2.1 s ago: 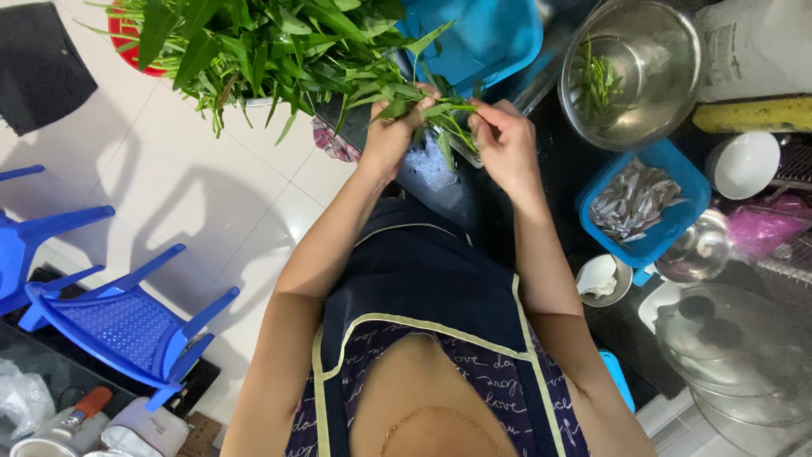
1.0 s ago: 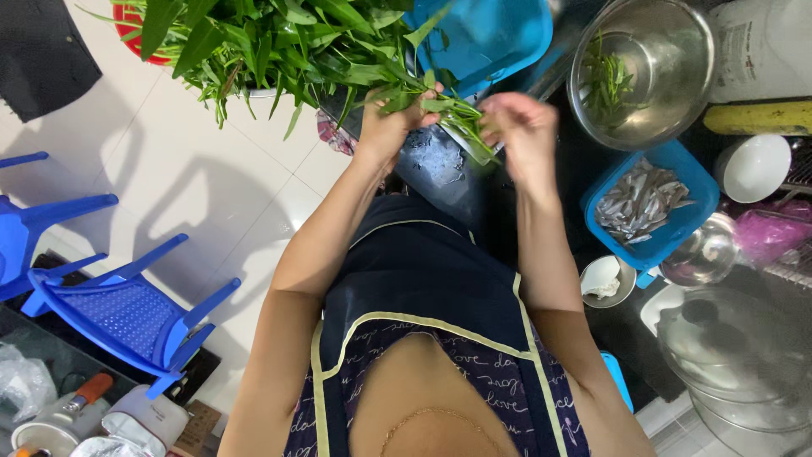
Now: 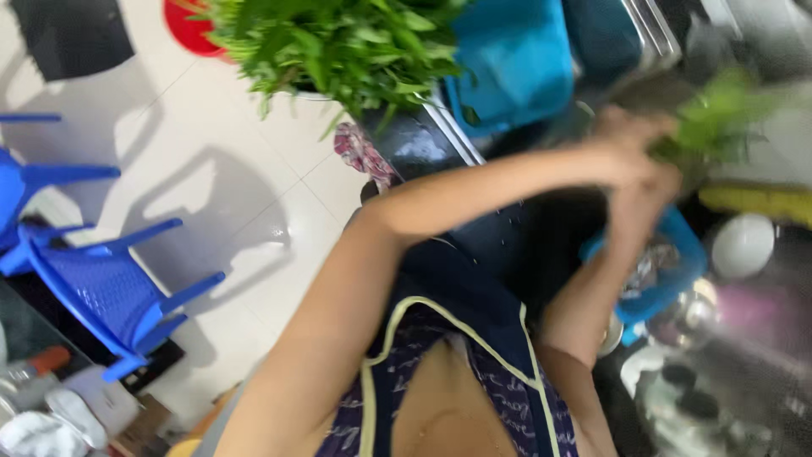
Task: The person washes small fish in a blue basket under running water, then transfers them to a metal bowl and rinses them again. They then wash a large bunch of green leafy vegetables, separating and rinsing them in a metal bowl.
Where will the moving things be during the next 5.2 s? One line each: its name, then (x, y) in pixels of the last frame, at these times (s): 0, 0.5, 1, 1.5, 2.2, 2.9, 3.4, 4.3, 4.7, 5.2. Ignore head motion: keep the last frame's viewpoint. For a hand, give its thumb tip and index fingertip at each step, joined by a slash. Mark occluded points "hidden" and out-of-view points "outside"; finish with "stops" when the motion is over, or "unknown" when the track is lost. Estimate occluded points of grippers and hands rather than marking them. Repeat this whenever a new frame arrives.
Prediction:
small handful of leafy greens: (713, 117) (628, 132) (650, 152) stops
large bunch of water spinach: (336, 48) (336, 48) (375, 26) (364, 19) (563, 49) (547, 85) (542, 47) (555, 37) (561, 41) (567, 30)
left hand: (668, 165)/(674, 120) (447, 137)/(465, 114) (316, 44)/outside (230, 37)/(204, 5) (313, 67)/(278, 37) (424, 104)/(424, 87) (495, 62)/(503, 48) (482, 38)/(478, 32) (481, 27)/(479, 23) (474, 66)/(473, 18)
right hand: (632, 150)/(649, 136) (632, 146)/(674, 134) (410, 87)/outside outside (681, 18)/(733, 3) (613, 30)/(630, 22) (603, 16)/outside (529, 65)/(528, 50) (509, 49)/(514, 42) (528, 110)/(528, 92)

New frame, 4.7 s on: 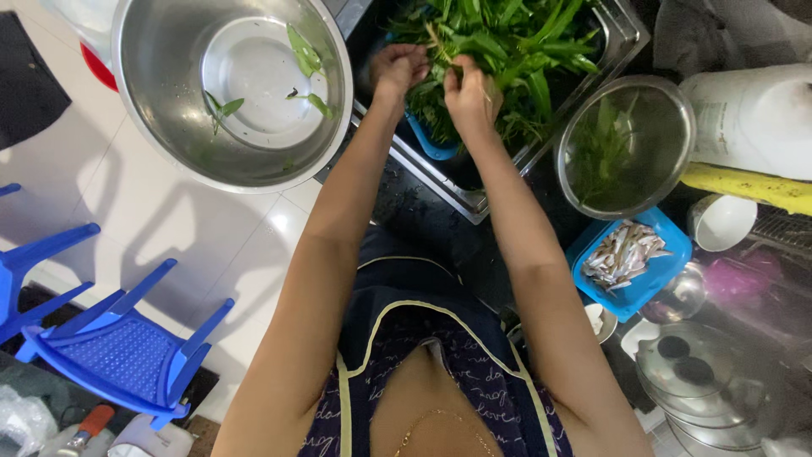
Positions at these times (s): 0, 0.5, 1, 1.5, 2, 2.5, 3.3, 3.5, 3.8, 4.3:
large bunch of water spinach: (497, 63) (496, 71) (512, 80) (524, 89) (532, 84) (627, 119) stops
handful of water spinach stalks: hidden hidden (437, 73) (433, 70) (428, 59) (429, 72) (462, 98) (471, 96) (466, 87) (483, 50)
left hand: (420, 49)/(417, 45) (422, 94)/(408, 51) (427, 99)/(425, 81) (442, 114)/(413, 73) (430, 94)/(393, 52) (430, 82)/(424, 74) (452, 102)/(463, 82) (460, 106)/(459, 76) (476, 103)/(456, 64) (471, 102)/(471, 69)
right hand: (451, 72)/(454, 63) (485, 127)/(481, 109) (466, 114)/(462, 103) (468, 96)/(459, 87) (470, 108)/(468, 85) (473, 108)/(468, 92) (513, 97)/(517, 97) (514, 92)/(520, 83) (538, 97)/(538, 77) (509, 98)/(521, 81)

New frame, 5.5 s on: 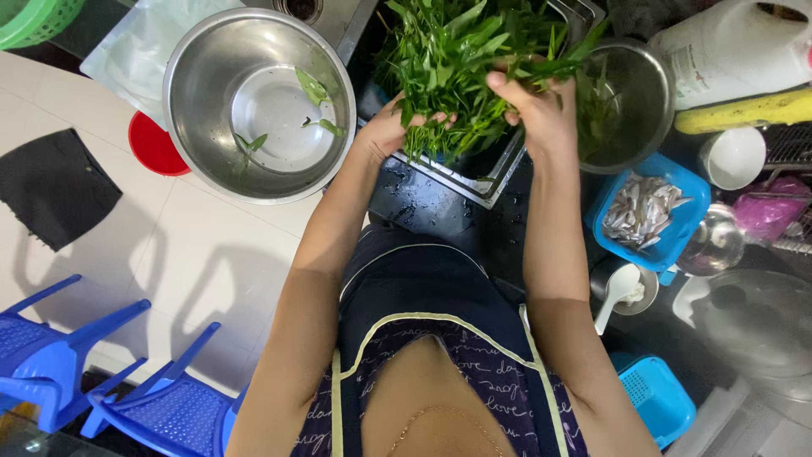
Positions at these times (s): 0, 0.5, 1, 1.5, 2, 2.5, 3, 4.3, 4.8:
handful of water spinach stalks: (450, 76) (454, 80) (450, 93) (406, 78) (455, 104) (450, 111) (411, 84) (329, 50) (264, 107)
left hand: (435, 117)/(444, 94) (431, 124)/(431, 98) (432, 119)/(437, 101) (417, 92)/(412, 78) (460, 130)/(467, 91) (446, 153)/(462, 125) (423, 114)/(419, 107) (366, 67)/(366, 61) (267, 86)/(278, 78)
right hand: (497, 77)/(519, 64) (506, 60)/(515, 63) (551, 57)/(546, 44) (677, 60)/(672, 49) (524, 41)/(515, 33) (544, 22)/(540, 23) (673, 45)/(661, 39) outside (710, 167)/(743, 154)

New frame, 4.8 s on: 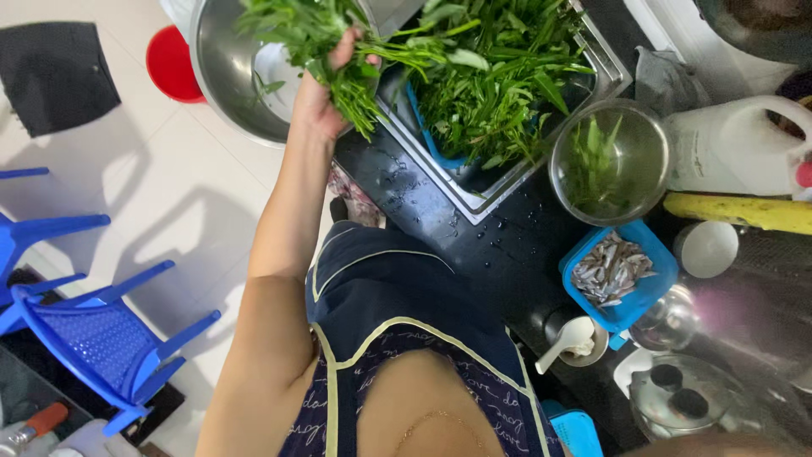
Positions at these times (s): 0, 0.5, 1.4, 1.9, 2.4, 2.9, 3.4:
handful of water spinach stalks: (332, 51) (320, 34) (303, 76) (277, 63) (345, 54) (358, 56) (335, 58)
green-handled knife: hidden (596, 171) (372, 140) (357, 95) (536, 195) (532, 198) (527, 202)
left hand: (345, 34)/(357, 33) (345, 33)/(352, 29) (327, 81)/(336, 79) (306, 64)/(313, 63) (356, 52)/(375, 55) (378, 70)/(383, 64) (355, 79)/(362, 70)
right hand: (688, 274)/(719, 272) (521, 262)/(571, 230) (372, 104)/(376, 102) (370, 84)/(368, 102) (516, 221)/(546, 215) (501, 171)/(509, 158) (349, 82)/(351, 75)

